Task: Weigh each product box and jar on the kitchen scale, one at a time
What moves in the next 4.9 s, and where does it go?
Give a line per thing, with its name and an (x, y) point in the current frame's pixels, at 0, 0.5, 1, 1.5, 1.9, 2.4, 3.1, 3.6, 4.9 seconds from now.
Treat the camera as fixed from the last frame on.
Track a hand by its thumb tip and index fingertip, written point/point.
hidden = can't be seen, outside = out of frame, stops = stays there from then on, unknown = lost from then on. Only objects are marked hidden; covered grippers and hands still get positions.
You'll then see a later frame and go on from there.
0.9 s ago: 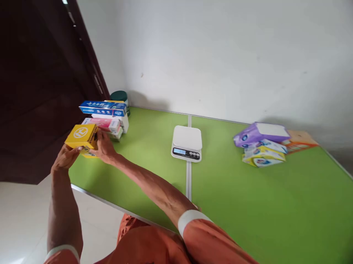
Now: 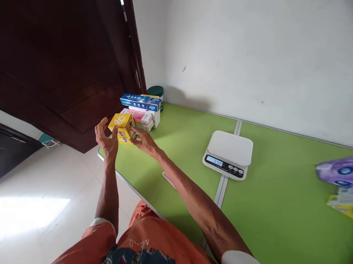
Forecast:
small yellow and white soap box: (342, 205) (342, 205) outside outside (297, 167) (242, 138) (238, 140) (238, 140) (242, 142)
left hand: (118, 126)/(111, 121) (214, 153)/(209, 152) outside outside (292, 173)/(284, 160) (237, 144)/(237, 134) (211, 132)/(209, 134) (213, 135)/(210, 137) (233, 147)/(235, 135)
right hand: (130, 140)/(128, 128) (201, 154)/(198, 144) outside outside (306, 173)/(305, 162) (244, 140)/(246, 135) (287, 157)/(269, 154) (280, 160)/(261, 157) (235, 144)/(245, 133)

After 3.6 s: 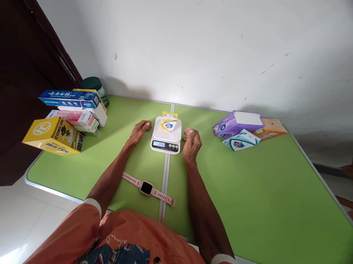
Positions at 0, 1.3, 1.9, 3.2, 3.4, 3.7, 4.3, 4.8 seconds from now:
small yellow and white soap box: (169, 122) (171, 123) (96, 138) (79, 137) (81, 135) stops
left hand: (151, 123)/(152, 125) (167, 129)/(167, 119) (103, 141)/(99, 135) unknown
right hand: (192, 131)/(185, 130) (166, 126)/(172, 115) (102, 140)/(99, 132) (90, 140)/(84, 128) (89, 141)/(83, 128) (100, 143)/(96, 134) (243, 143)/(264, 141) (232, 139)/(240, 137)

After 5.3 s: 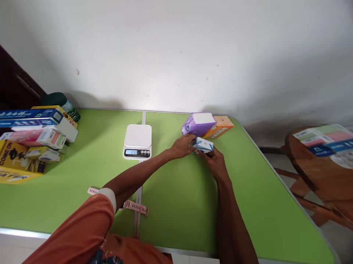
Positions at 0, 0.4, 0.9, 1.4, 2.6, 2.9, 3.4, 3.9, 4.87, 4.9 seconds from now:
small blue and white soap box: (204, 145) (178, 142) (139, 129) (137, 131) (136, 131) (136, 131) (139, 131) (91, 149) (42, 163) (42, 163)
left hand: (196, 150)/(198, 141) (171, 147)/(171, 141) (136, 133)/(136, 128) (124, 133)/(124, 128) (121, 134)/(120, 130) (131, 135)/(123, 113) (139, 136)/(139, 124) (94, 152)/(92, 144) (60, 176)/(48, 168) (59, 176)/(49, 169)
right hand: (195, 151)/(200, 144) (171, 149)/(176, 141) (136, 135)/(140, 128) (136, 134)/(143, 126) (156, 133)/(158, 133) (157, 133)/(158, 134) (141, 134)/(145, 124) (91, 151)/(93, 143) (57, 166)/(53, 154) (59, 166)/(57, 153)

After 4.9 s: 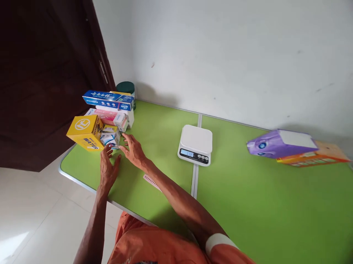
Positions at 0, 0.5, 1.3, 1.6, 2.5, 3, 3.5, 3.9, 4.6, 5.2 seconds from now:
purple and white pack: (281, 144) (281, 144) (281, 144) (281, 144) (281, 144) (283, 139) (266, 135) (200, 123) (189, 129) (189, 129)
white digital kitchen scale: (195, 144) (195, 144) (185, 143) stops
left hand: (119, 155)/(111, 146) (171, 142)/(167, 137) (175, 137)/(175, 140) (176, 138)/(176, 140) (267, 154)/(262, 140) (275, 149)/(270, 130) (257, 148)/(258, 126) (200, 135)/(194, 116) (178, 131)/(173, 119) (170, 126)/(172, 123)
right hand: (119, 146)/(119, 134) (229, 142)/(226, 137) (208, 143)/(200, 138) (210, 144)/(201, 140) (284, 159)/(282, 153) (285, 151)/(297, 145) (256, 144)/(267, 133) (197, 133)/(205, 119) (210, 137)/(205, 130) (213, 140)/(204, 134)

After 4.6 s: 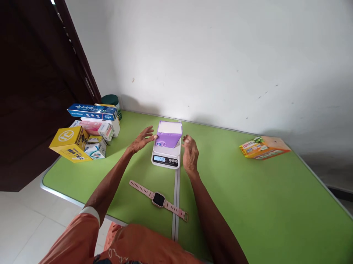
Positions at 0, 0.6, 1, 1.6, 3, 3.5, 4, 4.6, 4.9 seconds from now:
purple and white pack: (168, 135) (168, 135) (168, 135) (169, 134) (127, 109) stops
left hand: (158, 137)/(155, 126) (152, 132)/(155, 130) (151, 133)/(154, 130) (165, 143)/(160, 127) (130, 115)/(118, 110) (141, 117)/(134, 116) (157, 123)/(151, 120) (262, 158)/(257, 140) (265, 159)/(257, 144)
right hand: (185, 140)/(182, 134) (188, 143)/(183, 138) (189, 143)/(183, 138) (166, 141)/(174, 126) (130, 115)/(129, 106) (140, 116)/(141, 107) (231, 157)/(231, 155) (270, 151)/(274, 144) (264, 152)/(264, 150)

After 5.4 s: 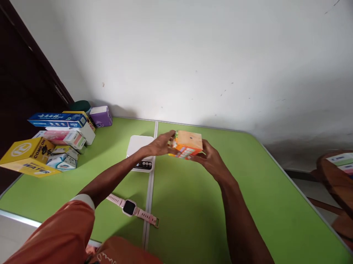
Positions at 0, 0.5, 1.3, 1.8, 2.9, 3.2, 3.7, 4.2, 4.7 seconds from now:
orange product box: (186, 145) (141, 136) (142, 137) (142, 137) (142, 137) (142, 137) (143, 138) (139, 136) (103, 127)
left hand: (181, 154)/(180, 139) (139, 145)/(141, 131) (123, 130)/(131, 129) unknown
right hand: (186, 154)/(189, 140) (145, 145)/(147, 132) (159, 137)/(159, 134) (156, 140)/(155, 139) (156, 141)/(155, 140) (157, 141)/(156, 141) (142, 146)/(153, 128) (136, 142)/(144, 130) (102, 131)/(107, 123)

